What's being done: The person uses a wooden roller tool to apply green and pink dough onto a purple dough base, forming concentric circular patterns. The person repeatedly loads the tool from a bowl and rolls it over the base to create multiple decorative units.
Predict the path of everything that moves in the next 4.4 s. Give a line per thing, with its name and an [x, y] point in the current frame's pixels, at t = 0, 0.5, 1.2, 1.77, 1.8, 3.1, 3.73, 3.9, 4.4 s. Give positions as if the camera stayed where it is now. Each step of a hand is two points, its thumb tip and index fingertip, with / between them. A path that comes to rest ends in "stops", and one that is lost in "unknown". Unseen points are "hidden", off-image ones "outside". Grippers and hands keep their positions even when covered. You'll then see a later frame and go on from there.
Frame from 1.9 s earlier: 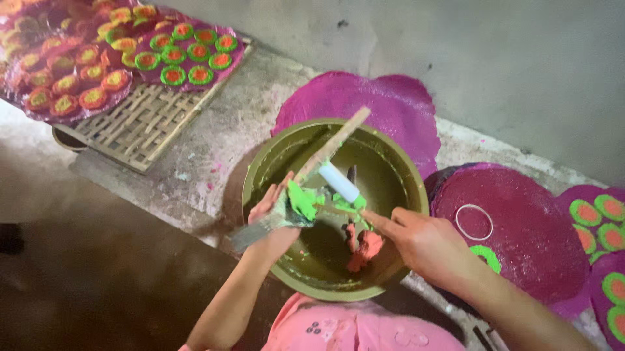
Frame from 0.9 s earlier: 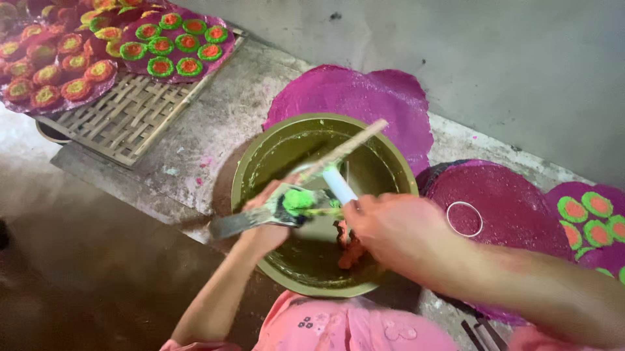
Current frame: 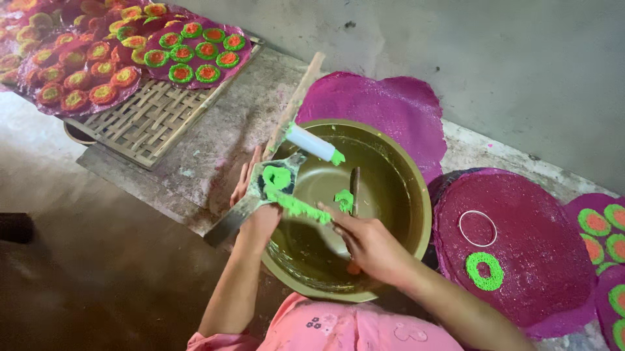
wooden dough press: [277, 166] [274, 162] [239, 185] [397, 269] [396, 273] outside outside [606, 349] [553, 303]
spatula with green dough: [305, 210] [332, 191] [351, 204] [342, 221] stops
white ring mold: [478, 228] [478, 228] [478, 228] [478, 228] [478, 228] [478, 228] [484, 267] [482, 274] [498, 273]
left hand: [285, 187]/[264, 150] [280, 187]/[280, 160] [256, 215]/[259, 205] [374, 304]/[382, 263] [378, 306]/[383, 265] [454, 220]/[430, 193] [465, 287]/[475, 277] [471, 298]/[479, 287] [494, 211]/[514, 216]
right hand: [343, 235]/[323, 200] [366, 216]/[351, 194] [378, 226]/[371, 210] [463, 280]/[436, 207] [461, 293]/[440, 221] outside outside outside [600, 338]/[547, 329]

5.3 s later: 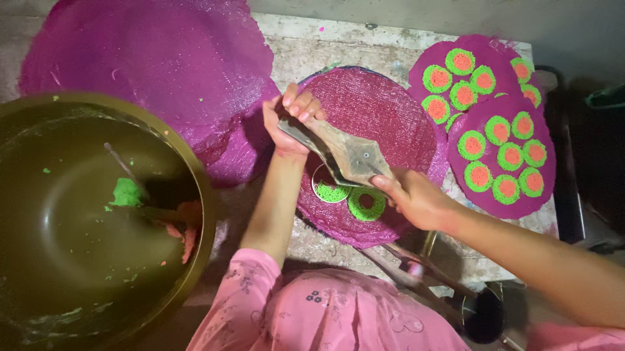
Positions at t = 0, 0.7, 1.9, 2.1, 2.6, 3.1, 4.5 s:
wooden dough press: [350, 158] [432, 173] [333, 123] [317, 123] [322, 108] [350, 126] [366, 323]
white ring mold: [331, 183] [332, 181] [346, 91] stops
left hand: [275, 96]/[286, 105] [335, 180]/[330, 131] [236, 68]/[261, 78] [215, 72]/[244, 83] [228, 56]/[253, 72] [259, 78]/[294, 75] outside/[375, 293]
right hand: [376, 176]/[387, 195] [480, 196]/[446, 207] [368, 127]/[379, 158] [347, 128]/[360, 154] [350, 118]/[365, 129] [389, 129]/[401, 154] [402, 314]/[399, 256]

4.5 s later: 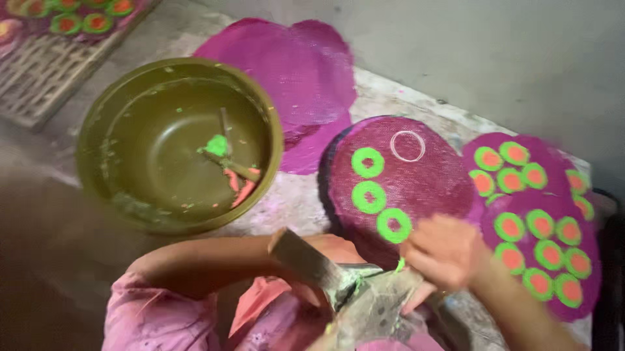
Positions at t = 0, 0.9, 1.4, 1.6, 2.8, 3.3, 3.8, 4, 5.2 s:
wooden dough press: [361, 297] [163, 166] [98, 161] [98, 162] [81, 117] [152, 138] [150, 146] [163, 148] [123, 124]
spatula with green dough: [227, 162] [224, 147] [223, 139] [229, 139] [183, 128] [180, 146] [163, 142] [165, 150] [167, 137]
left hand: [331, 314]/[378, 277] [150, 200]/[173, 187] [125, 175]/[101, 154] [123, 178]/[102, 157] [106, 124]/[71, 98] [161, 154]/[152, 122] [163, 161]/[158, 131] [171, 166]/[172, 136] [137, 136]/[128, 111]
right hand: [395, 303]/[409, 253] [211, 108]/[187, 90] [242, 152]/[241, 136] [246, 142]/[249, 141] [202, 148]/[193, 132] [194, 190]/[179, 153] [185, 153]/[181, 131] [165, 173]/[154, 149] [199, 153]/[190, 136]

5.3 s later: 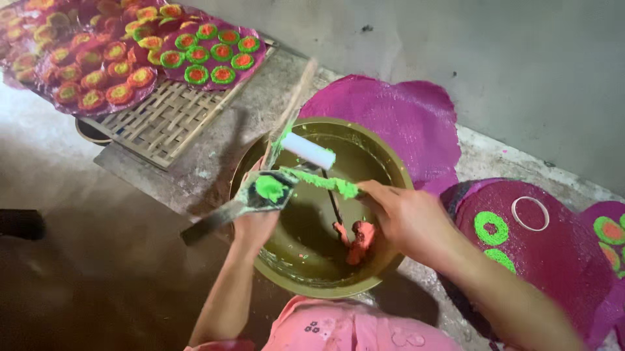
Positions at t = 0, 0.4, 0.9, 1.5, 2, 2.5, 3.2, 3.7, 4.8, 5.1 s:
wooden dough press: [271, 175] [258, 152] [345, 210] outside outside outside outside outside [522, 271] [531, 278]
spatula with green dough: [327, 183] [299, 213] [318, 230] stops
white ring mold: [530, 213] [530, 213] [530, 213] [530, 213] [530, 213] [530, 213] [530, 213] [472, 273] [489, 279] [489, 279]
round tray with purple mesh: [527, 255] [527, 255] [527, 255] [527, 255] [527, 255] [507, 276] [528, 276] [538, 279] stops
left hand: [291, 189]/[273, 158] [269, 171]/[253, 147] [326, 256]/[350, 240] outside/[407, 333] outside [468, 232]/[468, 227] [464, 278]/[433, 240] [473, 300]/[474, 290] [452, 197]/[464, 202] [462, 206]/[472, 211]
right hand: [372, 208]/[363, 188] [337, 225]/[329, 224] [404, 180]/[371, 144] outside outside outside outside outside [566, 299]/[543, 330] [576, 306]/[565, 336]

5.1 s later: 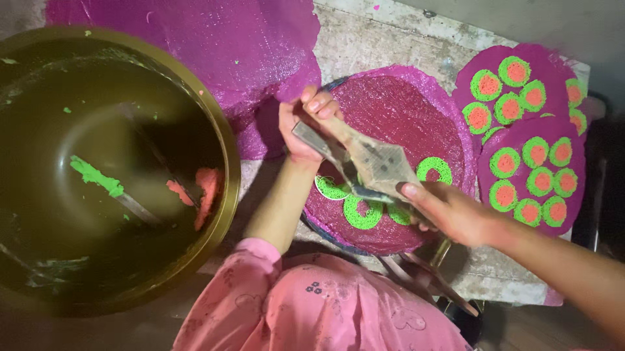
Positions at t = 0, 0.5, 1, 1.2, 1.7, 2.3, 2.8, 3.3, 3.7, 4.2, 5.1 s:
wooden dough press: [371, 168] [350, 163] [476, 189] [494, 198] [444, 169] [352, 117] [356, 102] [408, 111] [478, 146] [498, 176] [486, 162]
white ring mold: [332, 182] [332, 182] [337, 177] [337, 176] [342, 133] [341, 134] [341, 134] [341, 134] [340, 131] [338, 129] [332, 119]
left hand: [294, 99]/[304, 103] [273, 92]/[286, 98] [330, 204]/[339, 145] [333, 201]/[339, 142] [360, 130]/[338, 75] [263, 46]/[286, 59] [276, 29]/[293, 46] [331, 67]/[354, 65] [338, 155]/[355, 148] [339, 141]/[341, 139] [348, 139]/[330, 83]
right hand: [409, 187]/[407, 210] [388, 188]/[392, 218] [532, 239]/[448, 218] [544, 252]/[455, 218] [494, 205]/[429, 198] [385, 127]/[392, 158] [385, 119]/[382, 121] [447, 134]/[434, 138] [512, 192]/[448, 178] [514, 222]/[458, 197] [507, 192]/[456, 175]

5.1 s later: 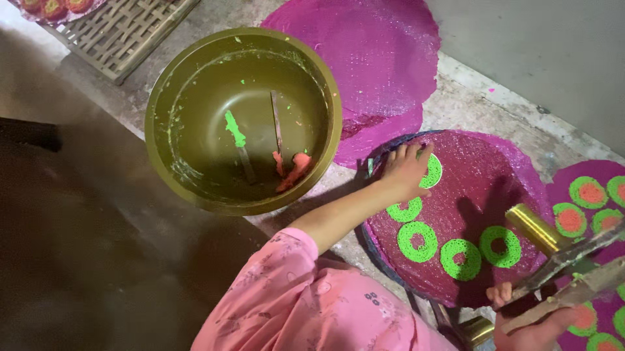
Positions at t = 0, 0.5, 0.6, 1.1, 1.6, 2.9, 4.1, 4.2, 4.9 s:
wooden dough press: [576, 273] [565, 272] [571, 282] [591, 323] [498, 264] [457, 222] [573, 327] [516, 322] [231, 267]
white ring mold: [422, 170] [439, 167] [458, 181] [458, 232] [447, 231] stops
left hand: [429, 195]/[431, 142] [440, 193]/[442, 140] [451, 209]/[457, 151] [447, 237]/[454, 224] [467, 200]/[483, 185] [434, 143]/[430, 158] [507, 285]/[559, 236] [467, 324]/[528, 299] [222, 237]/[237, 234]
right hand: [595, 316]/[534, 274] [592, 297]/[544, 261] [598, 318]/[544, 275] outside/[522, 327] [523, 305]/[481, 309] [483, 243]/[482, 256] outside/[520, 346] outside [247, 348]/[271, 336]

